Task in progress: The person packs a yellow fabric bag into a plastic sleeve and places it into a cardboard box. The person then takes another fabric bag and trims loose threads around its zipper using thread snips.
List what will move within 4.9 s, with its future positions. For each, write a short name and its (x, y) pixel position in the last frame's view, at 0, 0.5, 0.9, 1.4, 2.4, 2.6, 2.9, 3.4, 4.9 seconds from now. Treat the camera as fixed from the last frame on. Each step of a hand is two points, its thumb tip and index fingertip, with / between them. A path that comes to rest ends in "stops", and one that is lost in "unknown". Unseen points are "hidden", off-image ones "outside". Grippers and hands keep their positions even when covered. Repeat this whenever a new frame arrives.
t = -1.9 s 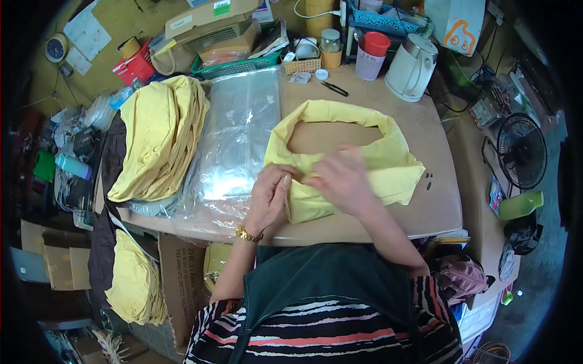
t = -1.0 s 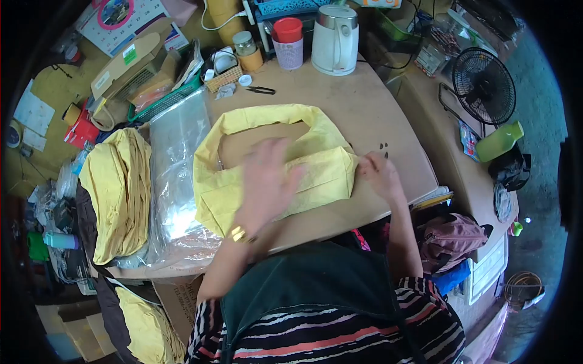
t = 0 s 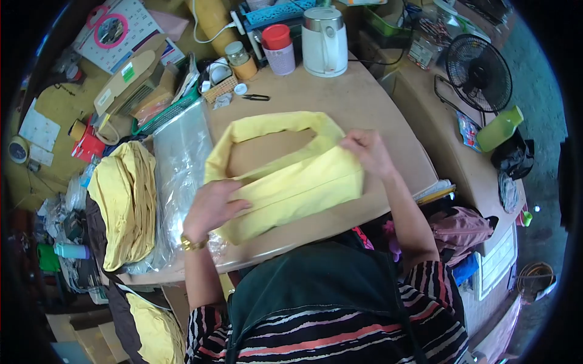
yellow fabric shoulder bag: (284, 180) (281, 185) (284, 169) (283, 169) (278, 161) (280, 163) (284, 179) (292, 172) (289, 177)
left hand: (248, 206)/(239, 190) (244, 218)/(242, 209) (238, 210)/(240, 211) (236, 212)/(238, 210) (268, 176)/(245, 155) (268, 183)/(246, 161) (270, 234)/(261, 195) (242, 218)/(242, 216) unknown
right hand: (335, 160)/(336, 151) (342, 181)/(340, 174) (349, 179)/(348, 179) (361, 174)/(357, 173) (295, 153)/(294, 130) (300, 156)/(300, 135) (344, 183)/(333, 159) (370, 184)/(367, 177) (366, 180)/(358, 164)

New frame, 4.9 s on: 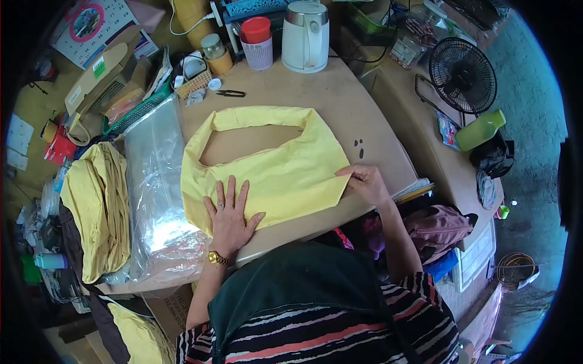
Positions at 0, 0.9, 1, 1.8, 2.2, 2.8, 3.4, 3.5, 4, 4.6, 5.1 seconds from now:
yellow fabric shoulder bag: (266, 178) (264, 181) (264, 181) (265, 181) (268, 180) (274, 185) (264, 188) (264, 188) (266, 182) (265, 177) (261, 190)
right hand: (346, 181)/(338, 165) (299, 184)/(302, 154) (336, 167)/(345, 152) (307, 183)/(317, 154) (311, 205)/(331, 173) (243, 232)/(230, 208) (272, 139)/(277, 126) (294, 111)/(278, 128) (352, 114)/(313, 110) (306, 186)/(298, 154) (304, 148)/(303, 140)

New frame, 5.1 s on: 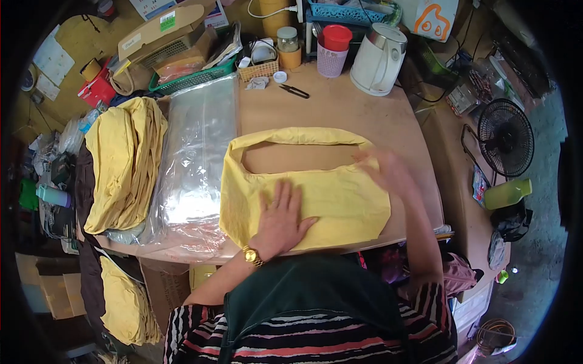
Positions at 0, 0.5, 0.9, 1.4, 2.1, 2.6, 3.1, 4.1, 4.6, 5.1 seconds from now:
yellow fabric shoulder bag: (307, 196) (290, 195) (285, 197) (284, 197) (284, 197) (283, 197) (284, 197) (289, 201) stops
small grey cloth scrap: (257, 83) (262, 88) (295, 175) (280, 170) (280, 169) (293, 168) (280, 169) (298, 143) (262, 88) (262, 88)
left hand: (311, 221)/(297, 190) (307, 217)/(299, 185) (307, 219)/(297, 188) (307, 220)/(297, 190) (307, 220)/(298, 192) (306, 218)/(297, 191) (307, 220)/(298, 192) (288, 214)/(289, 187) (229, 157)/(226, 151) (224, 191)/(220, 188)
right hand: (360, 168)/(360, 160) (262, 88)/(262, 86) (307, 186)/(304, 186) (293, 182)/(289, 182) (293, 180)/(290, 179) (301, 178)/(300, 178) (291, 180)/(284, 179) (302, 146)/(300, 147) (367, 156)/(364, 148) (341, 171)/(351, 152)

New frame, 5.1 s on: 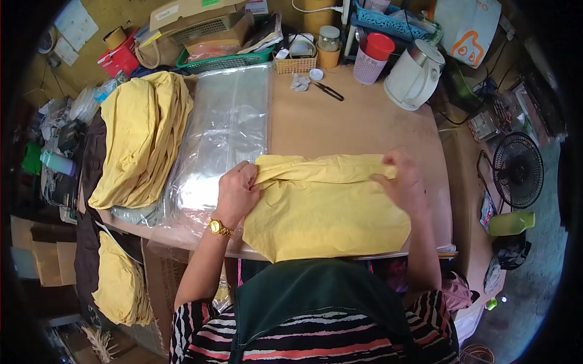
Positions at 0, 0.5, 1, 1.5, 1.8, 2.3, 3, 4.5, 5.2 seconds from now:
yellow fabric shoulder bag: (326, 206) (329, 211) (333, 213) (324, 215) (325, 217) (323, 209) (326, 216) (323, 212) (345, 213)
left hand: (252, 183)/(250, 180) (300, 192)/(289, 190) (325, 176)/(339, 175) (322, 174)/(338, 171) (337, 196)/(338, 187) (266, 130)/(264, 136) (286, 136)/(290, 149) (297, 137)/(294, 138) (327, 149)/(318, 140)
right hand: (372, 180)/(386, 163) (355, 178)/(358, 180) (343, 192)/(350, 167) (357, 190)/(357, 164) (328, 170)/(328, 156) (293, 177)/(289, 178) (291, 156)/(291, 154) (338, 141)/(334, 135) (390, 162)/(392, 160)

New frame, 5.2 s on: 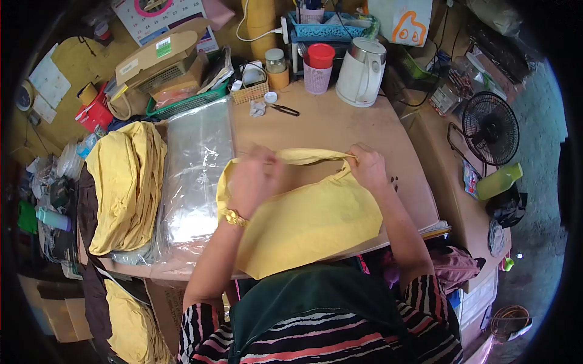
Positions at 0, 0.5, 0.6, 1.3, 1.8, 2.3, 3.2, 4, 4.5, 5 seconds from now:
yellow fabric shoulder bag: (305, 214) (296, 224) (296, 225) (301, 211) (304, 203) (305, 192) (317, 184) stops
clear plastic sleeve: (196, 180) (196, 180) (196, 180) (196, 180) (196, 180) (196, 180) (193, 189) (208, 190) (201, 188) (200, 186)
left hand: (283, 162)/(274, 156) (331, 169)/(343, 184) (333, 171)/(344, 187) (311, 222)/(305, 191) (260, 258)/(273, 225) (255, 248)/(264, 225) (185, 229)/(175, 217) (197, 224)/(183, 208) (171, 209)/(172, 208) (171, 223)/(168, 215)
right hand: (351, 159)/(352, 157) (349, 165)/(349, 166) (347, 165)/(348, 168) (355, 151)/(362, 132) (351, 238)/(346, 202) (349, 225)/(342, 197) (188, 243)/(185, 239) (236, 297)/(231, 300) (187, 245)/(181, 221) (185, 237)/(177, 205)

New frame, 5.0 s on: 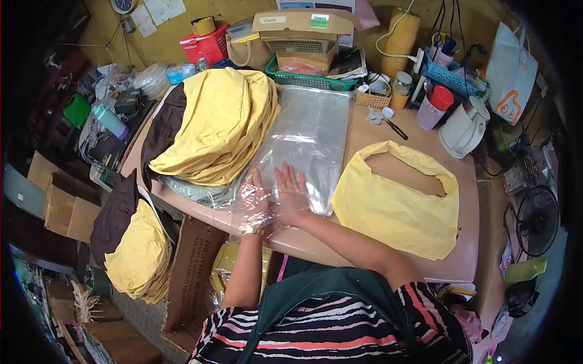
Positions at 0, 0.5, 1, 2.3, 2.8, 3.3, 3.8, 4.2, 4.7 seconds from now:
clear plastic sleeve: (295, 159) (296, 159) (293, 157) (299, 161) (296, 165) (157, 294) (294, 216) (327, 220) (314, 218)
left hand: (264, 178)/(263, 170) (267, 184)/(261, 178) (249, 175)/(250, 171) (277, 217)/(275, 227) (266, 237)/(265, 239) (65, 298)/(59, 282) (384, 218)/(384, 193) (339, 198)/(333, 186) (341, 194)/(328, 186)
right hand: (270, 197)/(279, 165) (272, 189)/(283, 164) (281, 181)/(285, 179) (258, 192)/(261, 169) (264, 205)/(262, 196) (257, 232)/(252, 220) (380, 188)/(371, 190) (417, 200)/(429, 183) (373, 186)/(375, 176)

